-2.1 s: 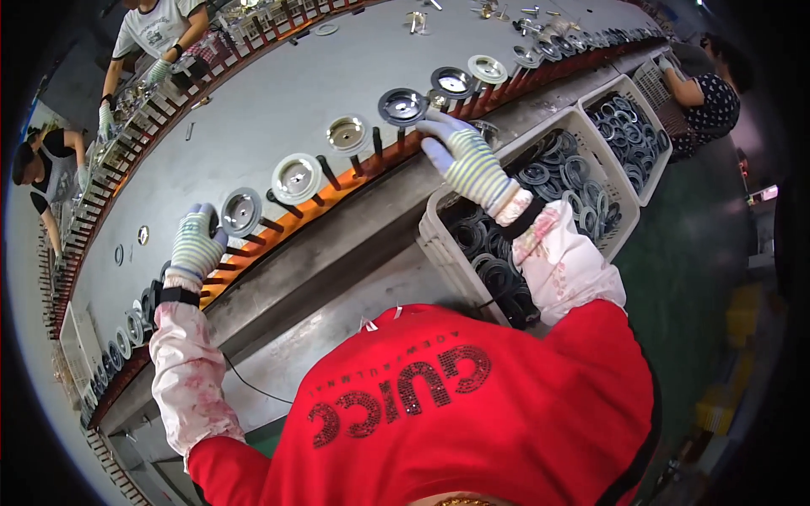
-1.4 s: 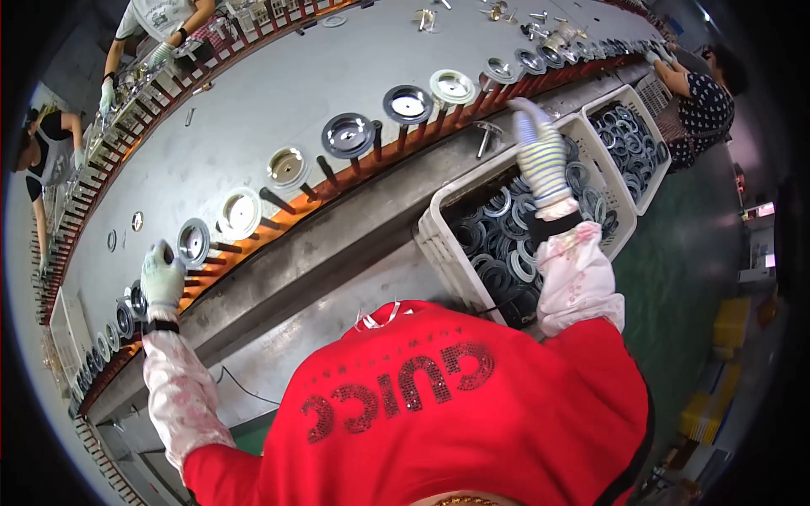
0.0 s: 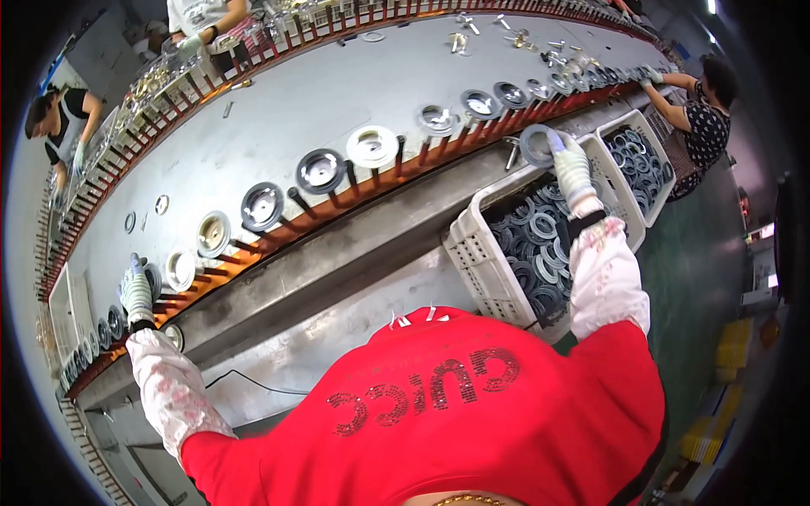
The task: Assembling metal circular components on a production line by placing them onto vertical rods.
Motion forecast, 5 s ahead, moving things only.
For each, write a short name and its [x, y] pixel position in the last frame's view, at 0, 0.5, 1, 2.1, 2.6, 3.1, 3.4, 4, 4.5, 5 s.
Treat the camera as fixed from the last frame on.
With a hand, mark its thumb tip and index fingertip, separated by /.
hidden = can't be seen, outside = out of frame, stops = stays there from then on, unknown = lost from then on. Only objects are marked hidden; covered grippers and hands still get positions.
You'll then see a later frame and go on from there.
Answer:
dark grey ring: [539, 145] [531, 106] [525, 76] [517, 93] [440, 120] [405, 124] [363, 132] stops
left hand: [140, 261]/[141, 261] [269, 196]/[262, 168] [443, 121]/[440, 85] [380, 112]/[362, 129] [339, 131]/[322, 148] [301, 148]/[290, 157] [330, 138]/[316, 144] [313, 138]/[302, 142] [376, 111]/[355, 124] [348, 123]/[337, 124]
right hand: [550, 132]/[546, 132] [527, 96]/[523, 100] [495, 91]/[491, 95] [388, 138]/[374, 164] [337, 165]/[332, 183] [404, 194]/[392, 203] [471, 167]/[457, 175] [541, 233]/[535, 233] [470, 240]/[474, 214] [488, 255]/[495, 222]

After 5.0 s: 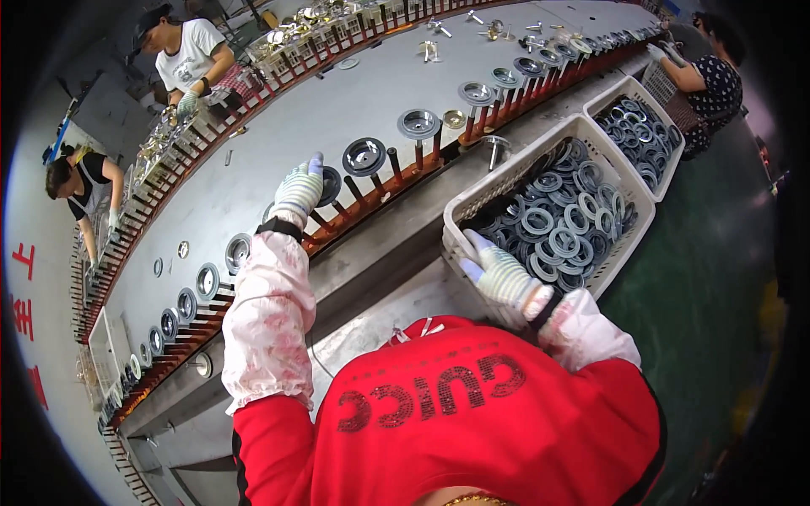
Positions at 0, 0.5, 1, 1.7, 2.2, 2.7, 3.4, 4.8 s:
left hand: [317, 162]/[313, 162] [294, 173]/[287, 182] [368, 156]/[359, 136] [300, 183]/[294, 191] [313, 180]/[305, 178] [310, 168]/[302, 166] [312, 162]/[303, 177] [307, 186]/[298, 192]
right hand: [465, 263]/[470, 229] [667, 276]/[673, 268] [535, 111]/[534, 86] [374, 123]/[384, 127] [332, 151]/[341, 155] [431, 88]/[435, 86] [397, 104]/[395, 94] [466, 99]/[462, 85]

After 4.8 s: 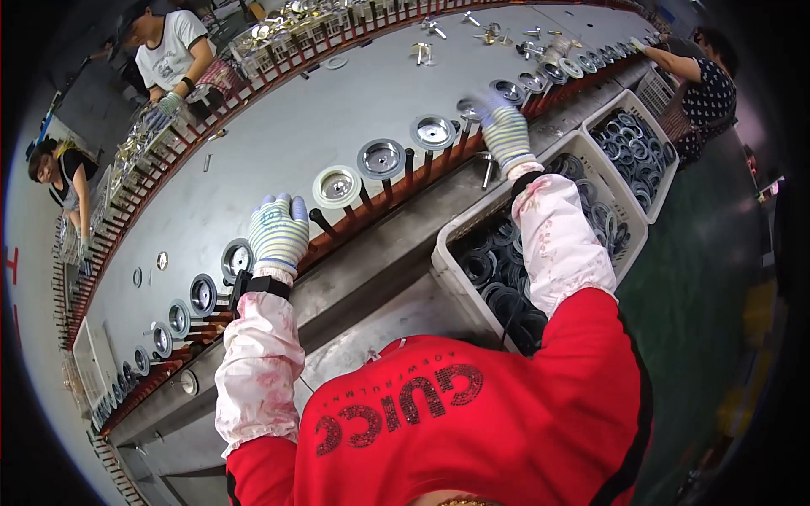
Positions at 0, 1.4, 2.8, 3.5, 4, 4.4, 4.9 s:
left hand: [296, 201]/[286, 206] [197, 292]/[191, 294] [283, 250]/[268, 227] [240, 289]/[237, 276] [197, 284]/[207, 304] [170, 297]/[171, 308] [141, 307]/[156, 315]
right hand: [473, 113]/[469, 96] [340, 172]/[352, 168] [441, 231]/[435, 227] [444, 236]/[441, 230] [451, 231]/[446, 225] [458, 228]/[453, 221] [463, 225]/[459, 218]

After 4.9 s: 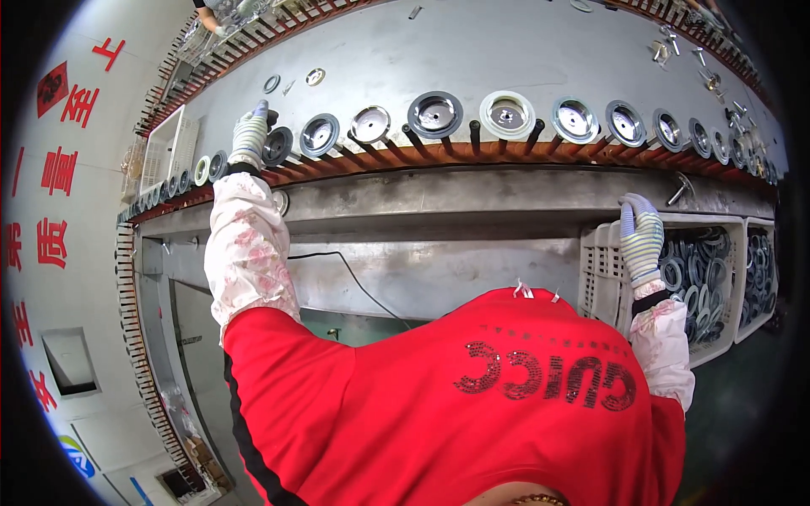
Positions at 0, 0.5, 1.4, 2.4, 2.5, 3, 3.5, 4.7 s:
dark grey ring: hidden hidden hidden [708, 207] [723, 178] [679, 114] [623, 118] [303, 118]
left hand: [260, 107]/[271, 122] [329, 106]/[331, 111] [482, 83]/[465, 83] [638, 177]/[664, 166] [646, 140]/[653, 123] [622, 97]/[612, 85] [582, 100]/[571, 94] [574, 88]/[556, 78]
right hand: [625, 205]/[623, 198] [612, 205]/[614, 199] [648, 186]/[642, 179] [658, 180]/[634, 174] [670, 161]/[644, 156] [634, 117]/[619, 133] [600, 120]/[579, 133] [684, 193]/[674, 188]

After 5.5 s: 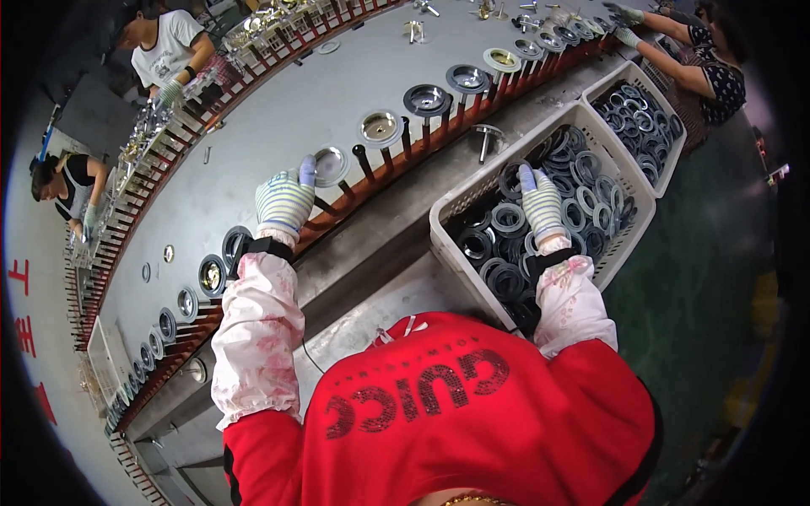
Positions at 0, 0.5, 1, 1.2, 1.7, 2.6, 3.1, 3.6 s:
left hand: [309, 163]/[298, 182] [344, 145]/[329, 125] [305, 161]/[300, 170] [291, 170]/[286, 178] [318, 145]/[314, 141] [294, 173]/[281, 159] [330, 154]/[322, 158] [281, 174]/[275, 187]
right hand: [521, 167]/[522, 176] [414, 260]/[421, 242] [406, 257]/[405, 240] [408, 254]/[408, 238] [406, 255]/[408, 239] [412, 260]/[411, 250] [413, 271]/[406, 256] [422, 263]/[408, 260]

